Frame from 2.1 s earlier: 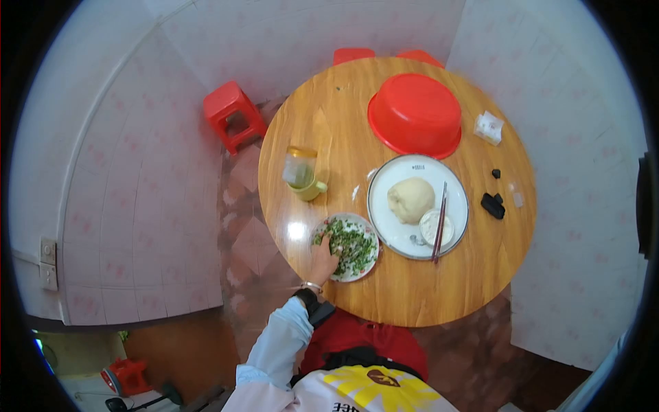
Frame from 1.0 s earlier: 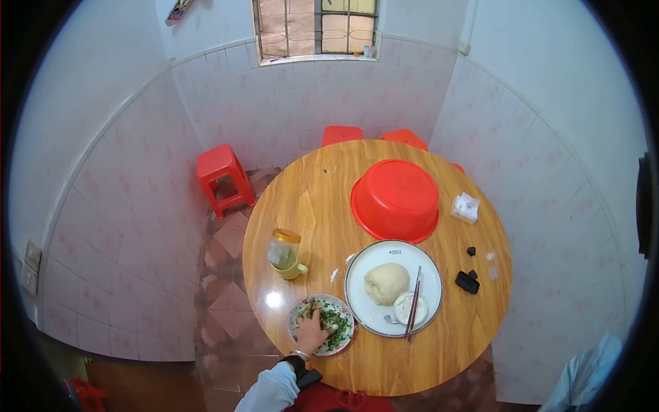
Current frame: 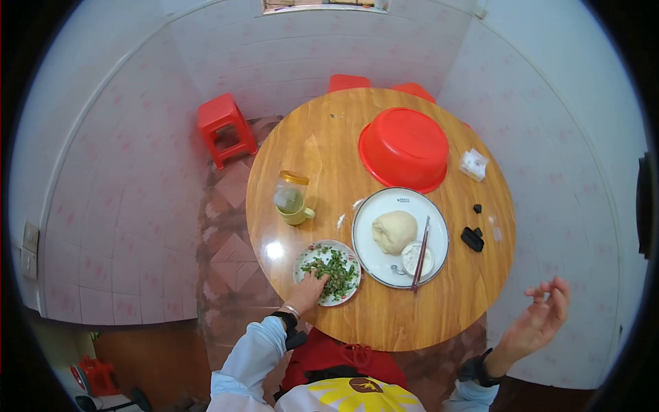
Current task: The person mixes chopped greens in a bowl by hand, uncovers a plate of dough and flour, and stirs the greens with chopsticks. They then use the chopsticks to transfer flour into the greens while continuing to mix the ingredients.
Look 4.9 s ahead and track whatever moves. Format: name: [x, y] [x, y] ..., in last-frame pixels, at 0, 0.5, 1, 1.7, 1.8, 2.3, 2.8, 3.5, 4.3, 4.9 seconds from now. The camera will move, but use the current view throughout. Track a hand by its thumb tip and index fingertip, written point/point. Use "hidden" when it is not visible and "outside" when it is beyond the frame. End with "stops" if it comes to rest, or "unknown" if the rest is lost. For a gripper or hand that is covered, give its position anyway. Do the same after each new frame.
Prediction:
left hand: [317, 289]/[325, 276] [332, 290]/[340, 276] [335, 287]/[345, 274] [326, 278]/[328, 264] [325, 289]/[327, 270] [322, 279]/[325, 267] [338, 284]/[349, 270] [325, 280]/[331, 270] [324, 279]/[325, 257] [318, 278]/[321, 261]
right hand: [546, 310]/[555, 291] [512, 313]/[513, 305] [482, 312]/[482, 308] [462, 315]/[461, 311] [459, 312]/[457, 309] [449, 312]/[448, 308] [436, 314]/[435, 309] [434, 309]/[433, 305] [430, 315]/[428, 310] [428, 316]/[426, 311]

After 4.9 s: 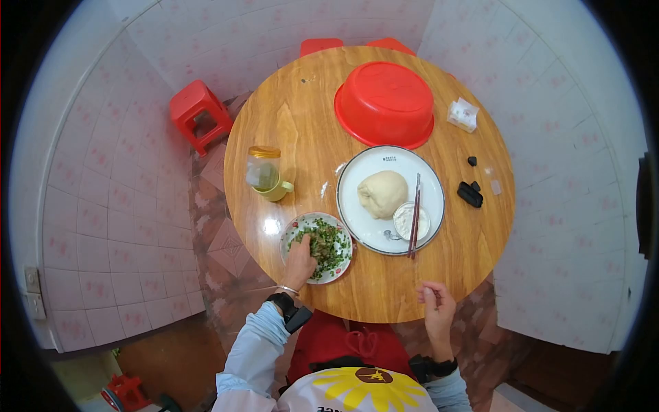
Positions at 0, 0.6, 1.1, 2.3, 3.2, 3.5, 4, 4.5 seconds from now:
left hand: [307, 256]/[308, 237] [317, 256]/[314, 240] [307, 255]/[309, 239] [328, 245]/[325, 228] [307, 264]/[296, 240] [322, 270]/[314, 247] [332, 244]/[324, 229] [327, 248]/[325, 237]

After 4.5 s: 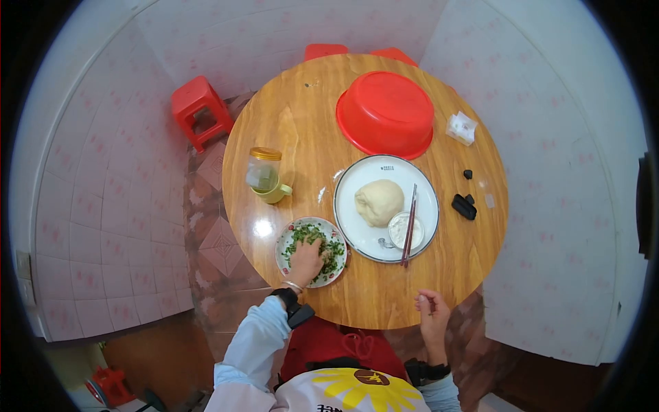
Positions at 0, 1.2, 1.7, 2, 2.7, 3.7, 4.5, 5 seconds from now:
left hand: [322, 253]/[321, 241] [312, 247]/[305, 226] [309, 252]/[310, 242] [291, 245]/[294, 239] [296, 243]/[299, 238] [302, 248]/[303, 239] [314, 267]/[315, 249] [325, 256]/[323, 238]

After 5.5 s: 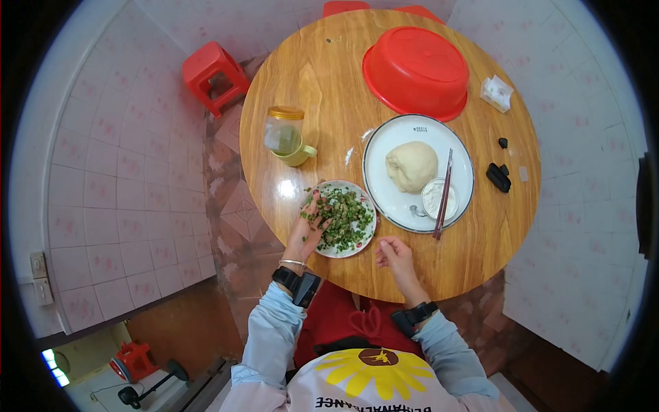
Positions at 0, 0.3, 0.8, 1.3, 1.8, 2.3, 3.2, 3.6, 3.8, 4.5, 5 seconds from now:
left hand: [311, 201]/[317, 194] [299, 198]/[316, 191] [301, 200]/[320, 193] [309, 206]/[326, 202] [304, 204]/[317, 198] [323, 203]/[321, 195] [333, 226]/[335, 213] stops
right hand: [384, 242]/[379, 240] [379, 243]/[373, 243] [321, 284]/[305, 264] [314, 287]/[290, 275] [323, 280]/[300, 269] [340, 290]/[339, 278] [324, 310]/[317, 301] [320, 307]/[314, 295] [321, 304]/[315, 292] [299, 370]/[294, 365] [301, 361]/[298, 356]

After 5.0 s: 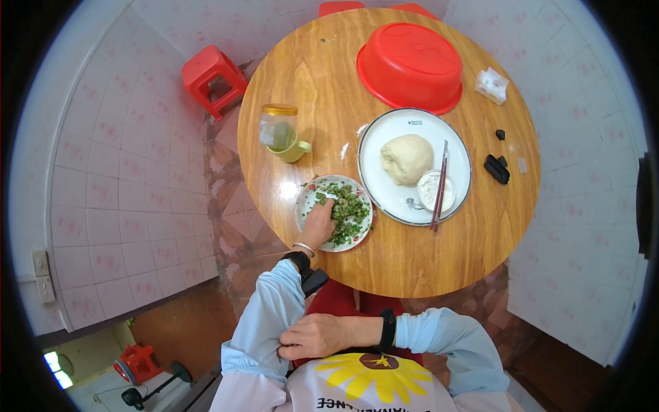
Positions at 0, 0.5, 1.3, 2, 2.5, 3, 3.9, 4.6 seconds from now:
right hand: [295, 353]/[291, 347] [286, 346]/[291, 339] [312, 347]/[303, 338] [283, 387]/[287, 382] [282, 392]/[285, 392] [300, 399]/[300, 389] [290, 384]/[290, 376] [291, 373]/[290, 365]

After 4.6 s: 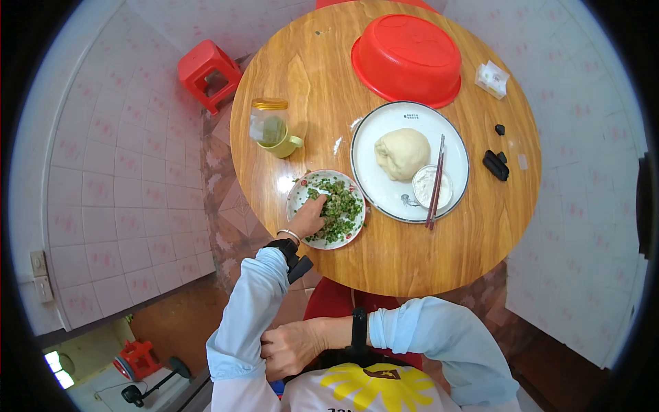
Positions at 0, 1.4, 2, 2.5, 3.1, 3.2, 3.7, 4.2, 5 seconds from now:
right hand: [277, 374]/[277, 366] [310, 304]/[314, 311] [312, 267]/[306, 283] [307, 265]/[298, 280] [306, 323]/[313, 316] [314, 332]/[318, 322] outside/[292, 408] outside [283, 406]/[289, 389]

